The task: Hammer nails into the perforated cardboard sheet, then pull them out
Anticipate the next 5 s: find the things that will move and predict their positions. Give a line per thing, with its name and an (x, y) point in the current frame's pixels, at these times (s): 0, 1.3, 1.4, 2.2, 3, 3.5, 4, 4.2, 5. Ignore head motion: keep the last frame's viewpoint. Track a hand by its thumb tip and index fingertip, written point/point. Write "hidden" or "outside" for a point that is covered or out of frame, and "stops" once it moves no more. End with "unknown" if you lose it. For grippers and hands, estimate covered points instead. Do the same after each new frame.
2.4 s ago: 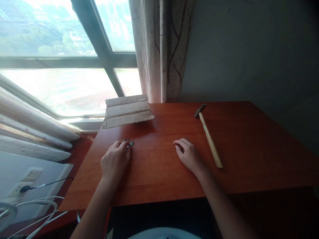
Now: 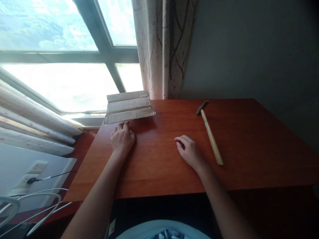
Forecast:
perforated cardboard sheet: (130, 107) (130, 107) (130, 107) (130, 107) (130, 107) (129, 107) (133, 110) (142, 116) (165, 138)
left hand: (131, 130)/(129, 122) (128, 141)/(126, 132) (128, 141)/(126, 134) (127, 134)/(126, 130) (137, 121)/(138, 122) (143, 107)/(139, 102) (148, 113)/(145, 107) (157, 121)/(155, 113) (139, 133)/(135, 123)
right hand: (179, 143)/(174, 143) (179, 143)/(174, 142) (179, 143)/(174, 142) (179, 143)/(174, 143) (179, 143)/(174, 142) (179, 142)/(174, 142) (179, 143)/(174, 142) (181, 141)/(176, 140) (195, 127)/(195, 123)

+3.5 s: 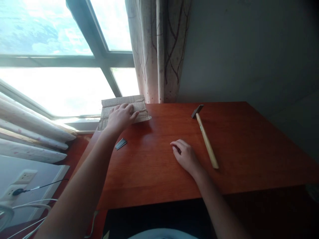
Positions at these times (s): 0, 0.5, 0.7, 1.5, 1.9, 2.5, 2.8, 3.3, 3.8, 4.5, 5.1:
perforated cardboard sheet: (124, 112) (129, 115) (137, 121) (160, 144) (160, 142) (164, 130) (166, 130) stops
left hand: (138, 112)/(134, 106) (143, 118)/(141, 111) (152, 126)/(150, 118) (134, 139)/(130, 129) (135, 145)/(135, 142) (143, 128)/(145, 125) (145, 128)/(147, 126) (142, 129)/(147, 129) (142, 133)/(147, 134) (143, 137)/(142, 143) (142, 138)/(139, 144)
right hand: (175, 147)/(170, 147) (175, 147)/(170, 147) (177, 145)/(172, 144) (191, 132)/(190, 127) (186, 138)/(187, 132) (186, 125)/(189, 118) (187, 128)/(190, 120) (191, 132)/(193, 124) (194, 143)/(192, 138) (193, 145)/(193, 151) (195, 145)/(194, 150)

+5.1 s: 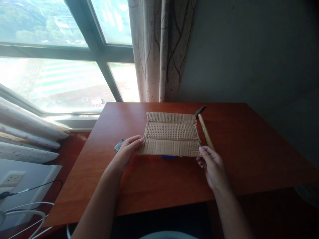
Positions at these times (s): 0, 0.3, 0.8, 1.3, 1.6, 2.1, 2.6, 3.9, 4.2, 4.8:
perforated cardboard sheet: (171, 133) (172, 134) (172, 133) (173, 134) (173, 133) (174, 133) (178, 133) (179, 133) (176, 132) (171, 133)
left hand: (146, 140)/(142, 146) (147, 143)/(143, 147) (144, 141)/(142, 146) (146, 144)/(143, 147) (146, 143)/(143, 147) (147, 141)/(145, 144) (149, 141)/(149, 142) (150, 140)/(151, 148) stops
right hand: (200, 148)/(198, 152) (199, 148)/(199, 152) (200, 148)/(199, 152) (200, 148)/(199, 152) (200, 148)/(199, 153) (202, 147)/(201, 152) (207, 149)/(206, 152) (172, 155)/(172, 138) (173, 153)/(168, 140) (172, 153)/(166, 142)

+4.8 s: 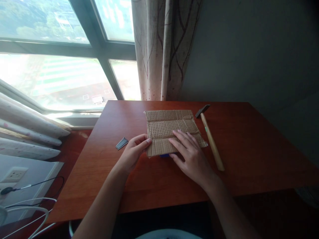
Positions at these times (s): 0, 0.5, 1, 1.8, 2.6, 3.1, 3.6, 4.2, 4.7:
left hand: (152, 140)/(152, 144) (154, 146)/(154, 147) (153, 143)/(156, 145) (148, 137)/(148, 146) (148, 137)/(149, 144) (144, 137)/(143, 141) (122, 146)/(120, 146) (125, 146)/(125, 145) (124, 145)/(126, 145)
right hand: (174, 152)/(168, 141) (180, 157)/(172, 148) (179, 159)/(170, 149) (219, 135)/(216, 131) (205, 136)/(204, 138) stops

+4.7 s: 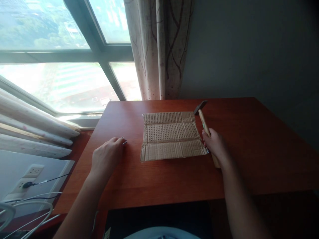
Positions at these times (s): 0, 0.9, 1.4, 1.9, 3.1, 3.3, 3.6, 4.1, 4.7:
wooden-handled hammer: (207, 133) (208, 133) (207, 138) (207, 139) (209, 134) (211, 130) (209, 127) (208, 128) (209, 132)
single metal nail: hidden (130, 146) (140, 139) (140, 137) (143, 137) (144, 138) (143, 137) (144, 135) (144, 134)
left hand: (122, 144)/(124, 144) (131, 147)/(132, 147) (138, 140)/(138, 140) (141, 140)/(140, 140) (146, 139)/(144, 140) (146, 140)/(144, 140) (146, 138)/(144, 139) (147, 137)/(145, 138) (147, 136)/(145, 137)
right hand: (203, 132)/(204, 137) (203, 133)/(202, 134) (201, 133)/(202, 140) (203, 134)/(201, 140) (198, 131)/(202, 133) (199, 128)/(203, 129) (196, 126)/(201, 126) (197, 126)/(200, 127) (200, 128)/(201, 131)

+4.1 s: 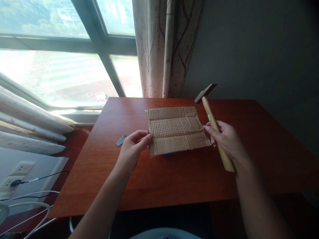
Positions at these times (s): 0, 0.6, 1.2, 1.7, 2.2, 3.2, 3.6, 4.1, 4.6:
wooden-handled hammer: (216, 129) (216, 132) (248, 124) (258, 132) (253, 139) (211, 140) (196, 148) stops
right hand: (204, 126)/(206, 127) (207, 129)/(207, 131) (239, 120)/(235, 131) (240, 127)/(225, 131) (232, 133)/(224, 144) (208, 144)/(209, 154) (195, 151)/(199, 163) stops

